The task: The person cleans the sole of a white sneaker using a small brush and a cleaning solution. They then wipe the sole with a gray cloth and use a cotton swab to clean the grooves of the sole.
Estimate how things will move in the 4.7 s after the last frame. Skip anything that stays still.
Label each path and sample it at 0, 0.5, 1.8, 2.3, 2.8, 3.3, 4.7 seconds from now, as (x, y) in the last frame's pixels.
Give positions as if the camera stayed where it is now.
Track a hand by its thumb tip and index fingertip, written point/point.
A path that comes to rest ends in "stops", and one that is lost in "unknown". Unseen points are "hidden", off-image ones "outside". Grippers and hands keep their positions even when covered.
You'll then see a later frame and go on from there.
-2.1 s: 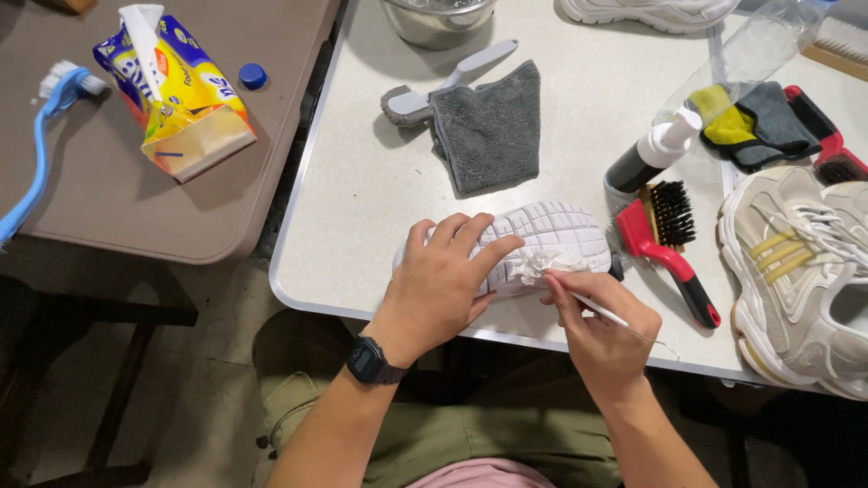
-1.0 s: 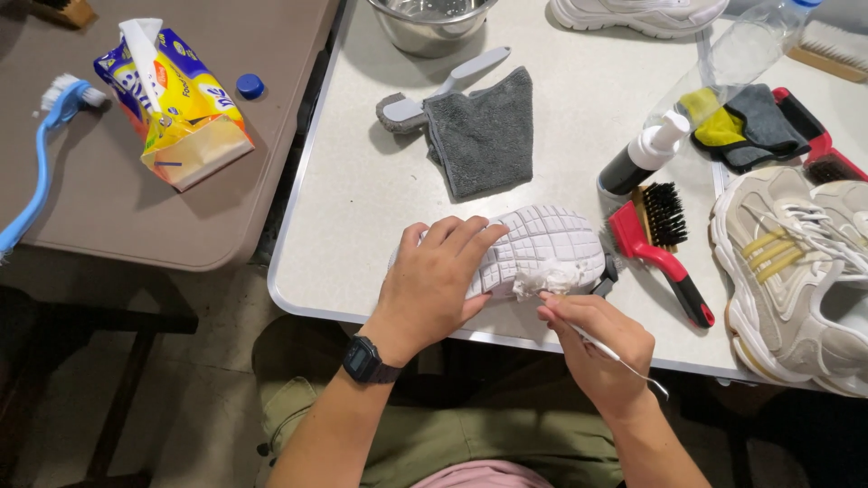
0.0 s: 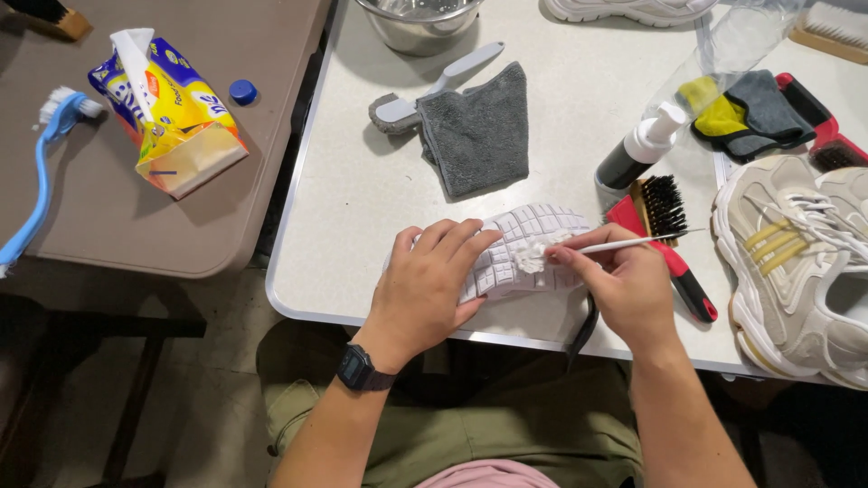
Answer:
thin white-handled metal pick: (617, 244) (680, 240) (639, 276) (658, 287) (643, 290) (622, 296) (662, 280)
crumpled white tissue: (537, 253) (603, 248) (578, 244) (585, 254) (582, 251) (575, 249) (572, 254)
left hand: (483, 297)/(496, 234) (481, 298)/(495, 234) (487, 286)/(545, 252) (490, 284)/(540, 247) (490, 285)/(537, 247) (487, 284)/(533, 234) (485, 283)/(535, 227)
right hand: (556, 247)/(564, 244) (623, 246)/(631, 241) (577, 249)/(586, 251) (599, 262)/(611, 265) (583, 259)/(595, 263) (575, 270)/(580, 271) (590, 259)/(599, 263)

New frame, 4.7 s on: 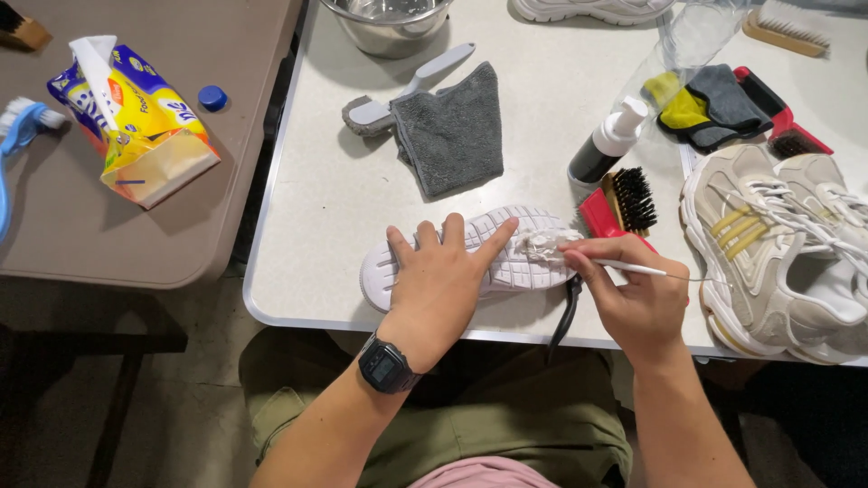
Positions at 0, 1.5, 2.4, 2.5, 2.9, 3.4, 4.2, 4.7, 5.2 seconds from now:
thin white-handled metal pick: (629, 267) (554, 296) (552, 312) (549, 319) (592, 332) (575, 308) (632, 306) (613, 314) (592, 297)
crumpled white tissue: (544, 245) (538, 273) hidden hidden hidden (546, 274) (549, 277) (550, 275) (542, 275)
left hand: (461, 278)/(507, 221) (456, 281)/(498, 218) (463, 283)/(509, 251) (463, 282)/(508, 248) (459, 279)/(507, 239) (471, 287)/(523, 266) (467, 285)/(518, 266) stops
right hand: (561, 249)/(569, 253) (533, 262)/(531, 262) (546, 279)/(537, 276) (546, 285)/(541, 287) (570, 293)/(561, 287) (547, 275)/(542, 268) (575, 289)/(571, 277) (558, 283)/(561, 285) (549, 279)/(549, 285)

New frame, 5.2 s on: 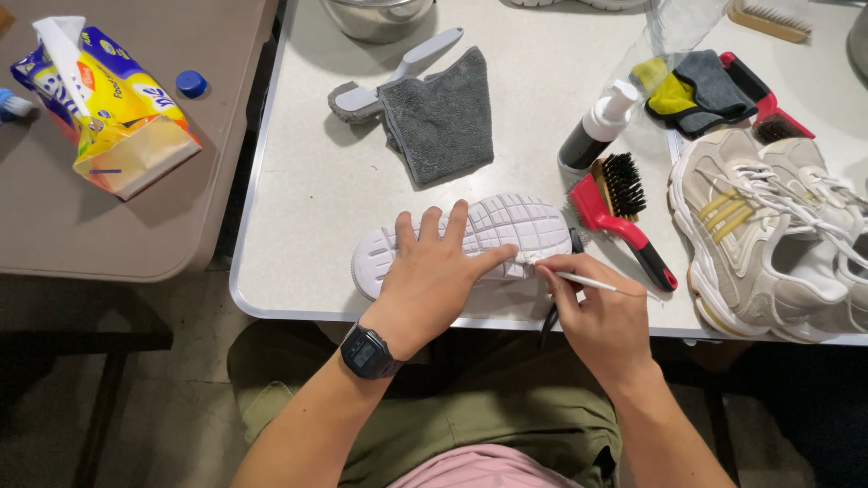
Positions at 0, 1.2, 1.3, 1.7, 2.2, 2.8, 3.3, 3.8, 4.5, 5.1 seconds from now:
thin white-handled metal pick: (585, 281) (580, 301) (580, 300) (582, 312) (585, 325) (584, 313) (612, 296) (580, 281) (578, 308) (613, 322)
crumpled white tissue: (534, 259) (536, 263) (536, 263) (542, 271) (552, 274) (559, 257) (539, 257) (530, 258) (543, 272) (556, 278)
left hand: (465, 270)/(509, 251) (462, 264)/(507, 234) (461, 263)/(508, 233) (455, 263)/(507, 230) (455, 258)/(507, 226) (449, 256)/(507, 225) (460, 258)/(516, 248) (459, 260)/(512, 244) (459, 263)/(508, 236) (453, 258)/(505, 230)
right hand: (542, 263)/(542, 269) (541, 269)/(539, 274) (542, 271)/(541, 275) (543, 278)/(543, 283) (546, 293)/(546, 289) (542, 270)/(543, 265) (561, 258)/(561, 253) (542, 261)/(542, 257) (539, 281)/(541, 285) (558, 294)/(558, 300)

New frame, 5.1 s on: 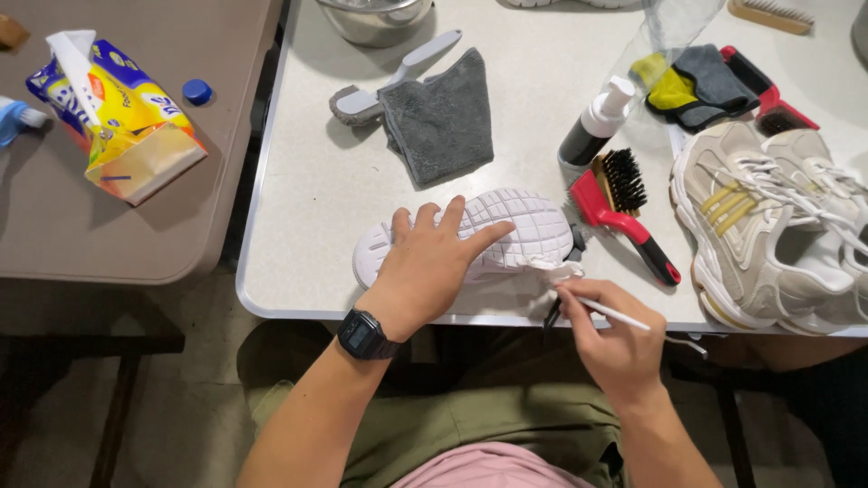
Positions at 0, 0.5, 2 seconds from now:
thin white-handled metal pick: (612, 313) (584, 292) (558, 305)
crumpled white tissue: (555, 271) (546, 266) (528, 252)
left hand: (452, 255)/(503, 225) (448, 259)/(502, 226) (448, 287)/(475, 201)
right hand: (557, 287)/(557, 293) (543, 264)/(542, 268) (534, 268)/(530, 259)

